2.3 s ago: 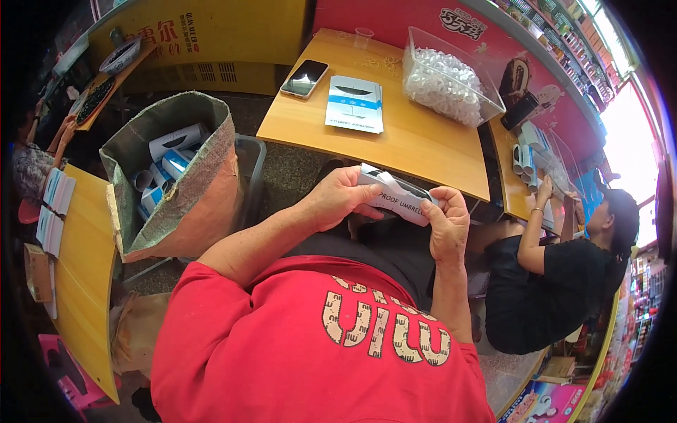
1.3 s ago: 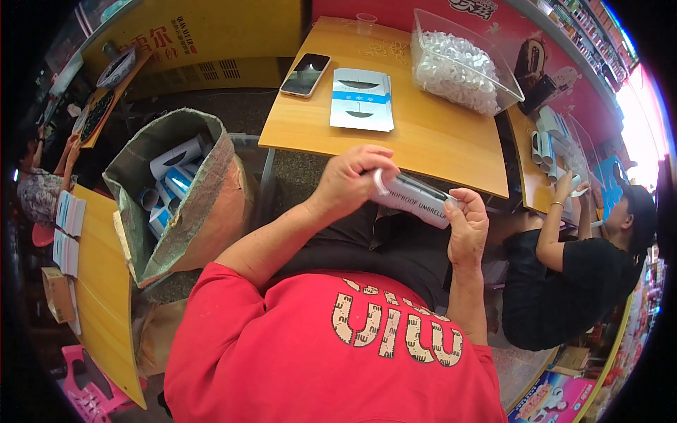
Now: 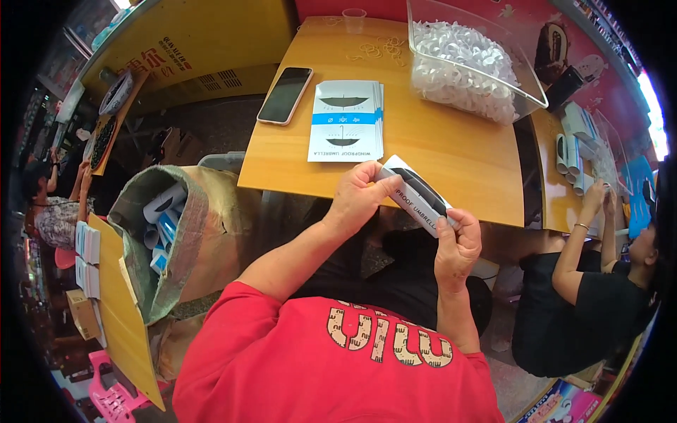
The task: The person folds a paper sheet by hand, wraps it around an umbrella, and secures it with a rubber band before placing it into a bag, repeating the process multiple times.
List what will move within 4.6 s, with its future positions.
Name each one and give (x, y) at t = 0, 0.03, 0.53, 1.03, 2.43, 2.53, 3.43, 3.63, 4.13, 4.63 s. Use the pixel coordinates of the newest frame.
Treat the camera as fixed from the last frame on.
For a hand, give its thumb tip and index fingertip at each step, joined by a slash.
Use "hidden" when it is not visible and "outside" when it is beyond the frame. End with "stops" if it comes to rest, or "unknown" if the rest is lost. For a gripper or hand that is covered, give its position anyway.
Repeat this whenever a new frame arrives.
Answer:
rolled printed paper umbrella sleeve: (417, 196) (416, 198) (368, 204) (148, 244) (149, 238) stops
printed paper umbrella sleeve sheet: (345, 121) (345, 121) (345, 121) (345, 121) (412, 167) (410, 164) (417, 164) (422, 167) (420, 169) (429, 177)
left hand: (400, 181)/(392, 184) (395, 181)/(391, 187) (268, 242)/(275, 236) (165, 225)/(165, 211) (365, 178)/(373, 179) (365, 183)/(375, 180) (376, 197)/(383, 189) stops
right hand: (442, 222)/(450, 211) (441, 226)/(450, 215) (445, 263)/(440, 235) (411, 253)/(405, 238) (398, 186)/(396, 179) (386, 190)/(385, 185) (381, 202)/(383, 203) (384, 201)/(386, 202) stops

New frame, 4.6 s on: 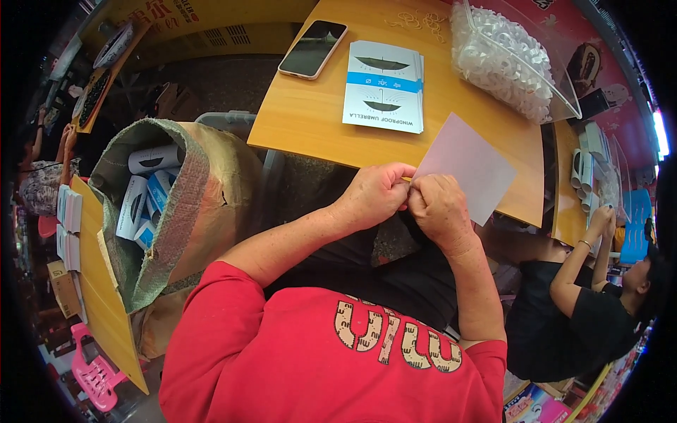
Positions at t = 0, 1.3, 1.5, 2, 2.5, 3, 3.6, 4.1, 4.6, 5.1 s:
printed paper umbrella sleeve sheet: (464, 167) (449, 308) (449, 313) (445, 277) (434, 284) (421, 286) (421, 284) (417, 285) (417, 285) (419, 280)
left hand: (409, 184)/(418, 177) (410, 279)/(425, 284) (412, 292)/(432, 306) (408, 258)/(406, 238) (405, 268)/(420, 254) (395, 272)/(409, 263) (398, 272)/(416, 264) (400, 274)/(412, 266) (398, 267)/(409, 258) (393, 260)/(406, 247)
right hand: (417, 191)/(420, 191) (483, 285)/(503, 267) (471, 284)/(481, 252) (457, 280)/(478, 268) (453, 278)/(480, 251) (449, 282)/(461, 268) (448, 272)/(463, 254) (449, 271)/(461, 256) (444, 272)/(456, 258) (440, 279)/(458, 250)

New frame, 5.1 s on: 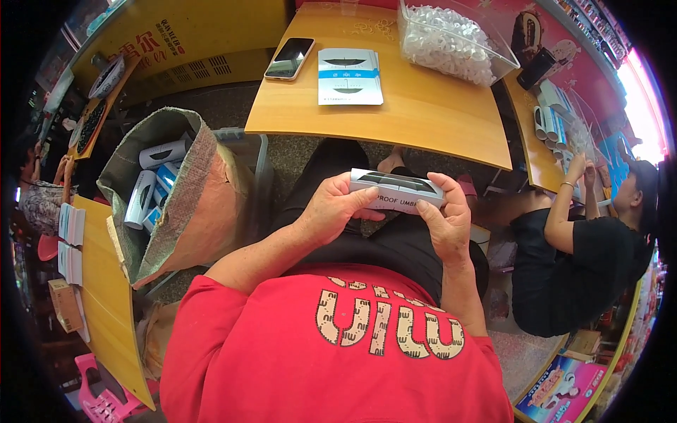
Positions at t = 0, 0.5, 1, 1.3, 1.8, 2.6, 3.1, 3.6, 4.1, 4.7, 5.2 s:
printed paper umbrella sleeve sheet: (397, 191) (386, 186) (383, 198) (384, 204) (383, 209) (384, 205) (408, 240) (390, 164) (397, 174) (387, 159) (387, 159)
left hand: (373, 189)/(383, 181) (362, 177)/(372, 171) (360, 179)/(368, 177) (363, 183)/(372, 180) (368, 187)/(377, 186) (368, 183)/(375, 182) (392, 224)/(400, 223) (366, 158)/(375, 153) (373, 166)/(383, 163) (366, 161)/(374, 157) (368, 162)/(375, 154)
right hand: (420, 203)/(429, 176) (441, 200)/(442, 188) (425, 233)/(423, 222) (423, 246)/(420, 238) (419, 250)/(418, 246) (423, 239)/(416, 230) (403, 185)/(404, 183) (423, 185)/(441, 153) (428, 169)/(443, 147) (423, 179)/(433, 175) (417, 176)/(425, 171)

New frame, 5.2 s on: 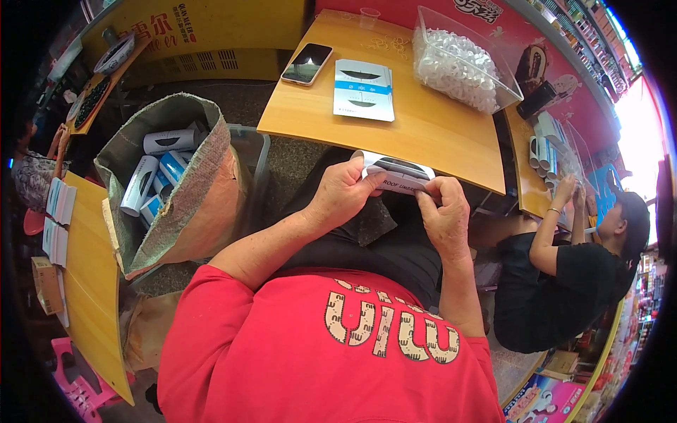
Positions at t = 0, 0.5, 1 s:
printed paper umbrella sleeve sheet: (398, 174) (393, 182) (393, 190)
left hand: (381, 176)/(388, 169) (379, 185)/(371, 189) (380, 187)/(385, 180)
right hand: (423, 193)/(432, 190) (412, 197)/(418, 194) (425, 203)/(428, 199)

